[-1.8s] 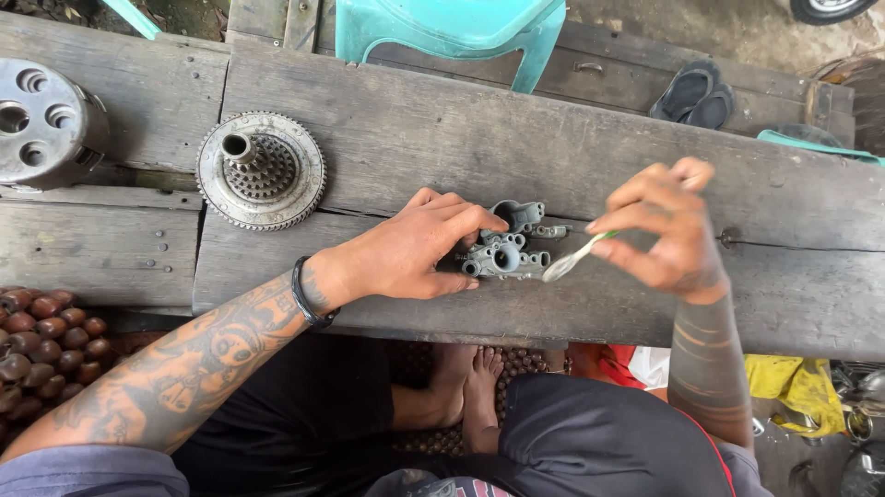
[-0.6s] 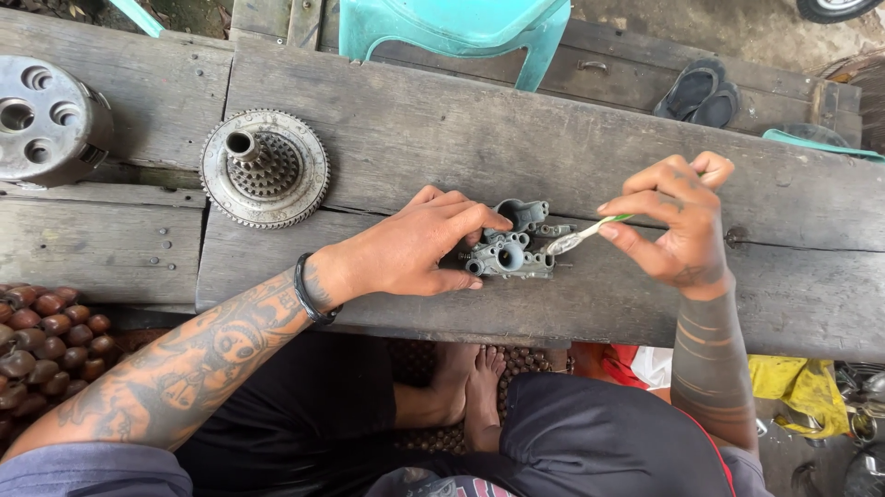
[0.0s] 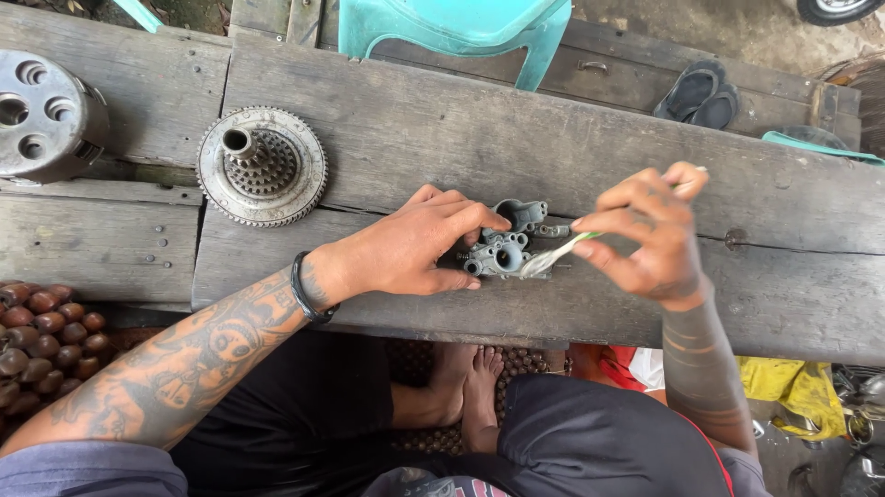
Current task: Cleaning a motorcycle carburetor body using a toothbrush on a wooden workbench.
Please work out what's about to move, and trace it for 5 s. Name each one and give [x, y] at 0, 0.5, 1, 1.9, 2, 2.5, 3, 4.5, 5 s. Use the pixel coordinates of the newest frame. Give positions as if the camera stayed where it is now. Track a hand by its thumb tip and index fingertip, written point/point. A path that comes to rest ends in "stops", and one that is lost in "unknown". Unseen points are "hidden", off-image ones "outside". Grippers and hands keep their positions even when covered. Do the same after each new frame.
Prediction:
green and white toothbrush: [597, 231] [601, 230] [635, 221] [592, 238] [611, 224] [587, 228] [565, 240] [614, 220] [655, 180]
right hand: [568, 241]/[573, 230] [573, 243]/[580, 237] [604, 226]/[611, 221] [563, 246]/[570, 235] [578, 231]/[585, 219] [557, 235]/[564, 224] [535, 246]/[541, 235] [572, 226]/[579, 222] [619, 188]/[628, 181]

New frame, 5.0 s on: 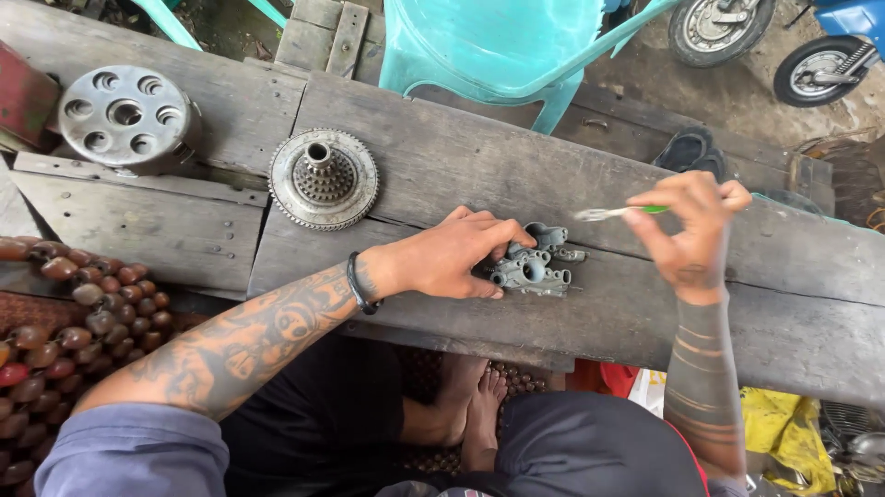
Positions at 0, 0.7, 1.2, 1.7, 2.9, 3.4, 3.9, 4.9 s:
grey metal carburetor body: [534, 261] [524, 264] [529, 264] [525, 264] [516, 268] [516, 261] [522, 261] [515, 275]
green and white toothbrush: [653, 208] [630, 231] [609, 236] [586, 244] [617, 201] [604, 224] [606, 221] [611, 227]
left hand: [492, 294]/[526, 246] [480, 294]/[516, 249] [486, 291]/[522, 250] [472, 282]/[525, 245] [510, 326]/[513, 240] [491, 289]/[523, 236] [484, 281]/[539, 229] [481, 311]/[525, 244]
right hand: [622, 214]/[630, 209] [600, 242]/[611, 228] [578, 240]/[590, 244] [555, 269]/[568, 254] [585, 212]/[601, 209] [581, 247]/[584, 245] [585, 233]/[587, 235] [581, 232]/[595, 234]

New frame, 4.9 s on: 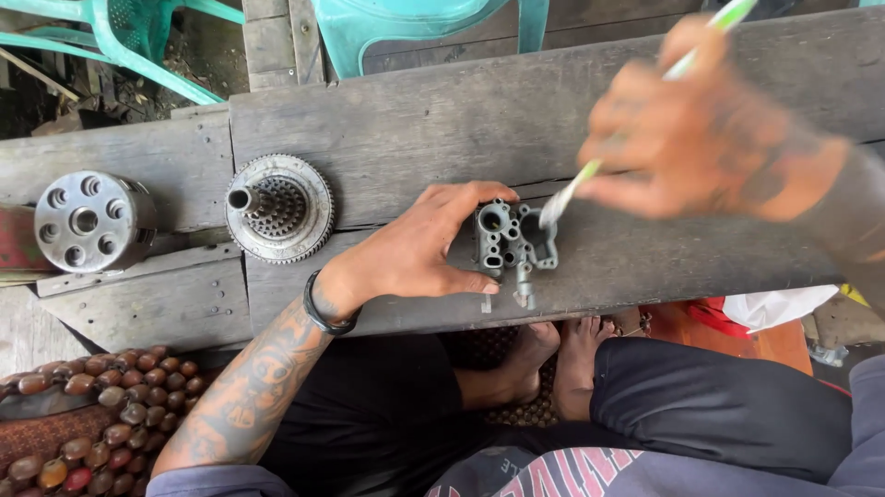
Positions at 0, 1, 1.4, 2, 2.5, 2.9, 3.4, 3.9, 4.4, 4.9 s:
grey metal carburetor body: [512, 242] [481, 236] [477, 235] [474, 241] [488, 240] [491, 249] [491, 255] [493, 260] [493, 257] [488, 253]
green and white toothbrush: [619, 138] [582, 234] [586, 234] [576, 230] [589, 215] [611, 220] [611, 238] [579, 258] [580, 243] [575, 236]
left hand: [484, 294]/[512, 200] [475, 291]/[476, 197] [472, 290]/[469, 198] [472, 284]/[469, 197] [491, 288]/[476, 204] [491, 286]/[483, 216] [479, 279]/[484, 222] [470, 269]/[485, 225] [477, 264]/[487, 223] [488, 286]/[480, 216]
right hand: [580, 160]/[602, 155] [613, 249]/[565, 224] [650, 247]/[576, 222] [623, 231]/[565, 225] [635, 214]/[584, 212] [647, 217]/[607, 219] [659, 244]/[600, 234] [612, 261]/[567, 256] [615, 235]/[568, 239] [616, 231]/[567, 231]

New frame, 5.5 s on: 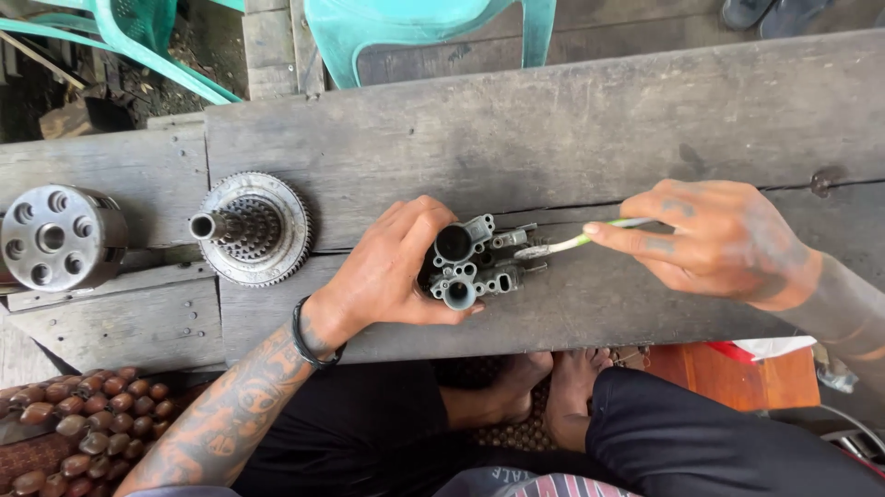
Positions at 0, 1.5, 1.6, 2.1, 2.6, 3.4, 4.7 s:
grey metal carburetor body: [466, 264] [466, 274] [467, 273] [465, 281] [470, 283] [467, 285] [479, 301]
green and white toothbrush: [596, 235] [565, 265] [577, 257] [584, 274] [591, 266] [562, 278] [610, 226]
left hand: [473, 302]/[453, 229] [470, 299]/[457, 239] [469, 303]/[456, 237] [469, 304]/[458, 243] [463, 295]/[463, 244] [460, 301]/[458, 245] [461, 272]/[468, 289]
right hand: [645, 221]/[592, 230] [601, 275]/[544, 260] [612, 258]/[559, 250] [616, 281]/[572, 271] [625, 273]/[580, 261] [578, 286]/[540, 274] [626, 229]/[596, 221]

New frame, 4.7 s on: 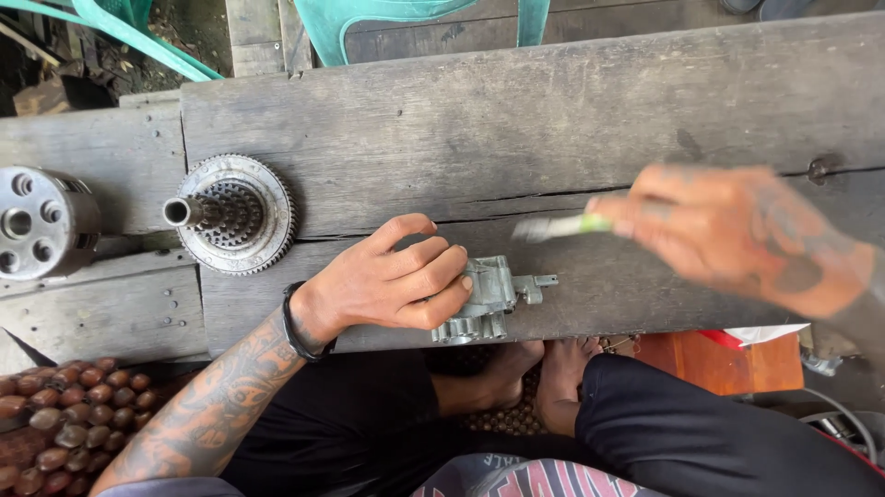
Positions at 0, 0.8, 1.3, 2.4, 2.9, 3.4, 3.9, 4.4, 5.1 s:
green and white toothbrush: [611, 218] [624, 242] [623, 251] [639, 204] [615, 227] [620, 229] [618, 239] [613, 236] [628, 218]
left hand: [455, 265]/[462, 283] [448, 256]/[460, 271] [450, 257]/[459, 271] [444, 266]/[462, 245] [447, 281]/[464, 244] [447, 288]/[461, 244] [447, 293]/[463, 244] [447, 300]/[465, 242] [452, 286]/[465, 241]
right hand: [627, 221]/[597, 213] [646, 232]/[604, 234] [646, 241]/[605, 243] [628, 199]/[617, 193] [596, 225]/[577, 225] [596, 222]/[576, 220] [597, 232]/[576, 230] [596, 223]/[573, 224] [608, 193]/[589, 200]

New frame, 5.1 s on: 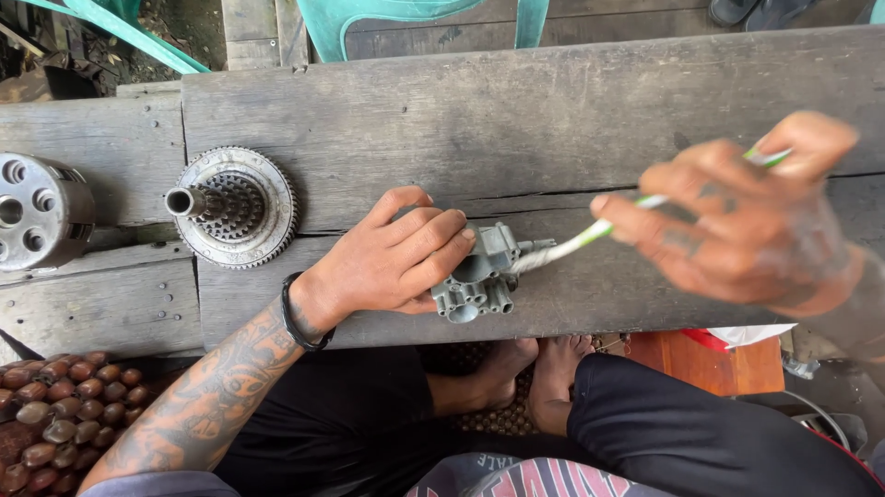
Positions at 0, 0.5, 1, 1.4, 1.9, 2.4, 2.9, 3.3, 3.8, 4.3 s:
green and white toothbrush: [631, 213] [657, 174] [595, 223] [635, 176] [601, 210] [577, 217] [571, 231] [556, 238] [561, 244] [564, 236]
left hand: [456, 278]/[470, 233] [461, 291]/[475, 224] [465, 303]/[468, 215] [473, 292]/[464, 207] [472, 297]/[467, 215] [476, 287]/[478, 221] [471, 297]/[479, 220] [473, 296]/[481, 223] [470, 307]/[476, 217] [477, 295]/[477, 215]
right hand: [611, 189]/[593, 195] [652, 167]/[629, 160] [585, 216]/[563, 213] [626, 179]/[609, 166] [587, 210]/[569, 201] [571, 218]/[542, 209] [574, 226]/[542, 210] [549, 235]/[519, 231] [561, 241]/[537, 221] [559, 243]/[532, 224]

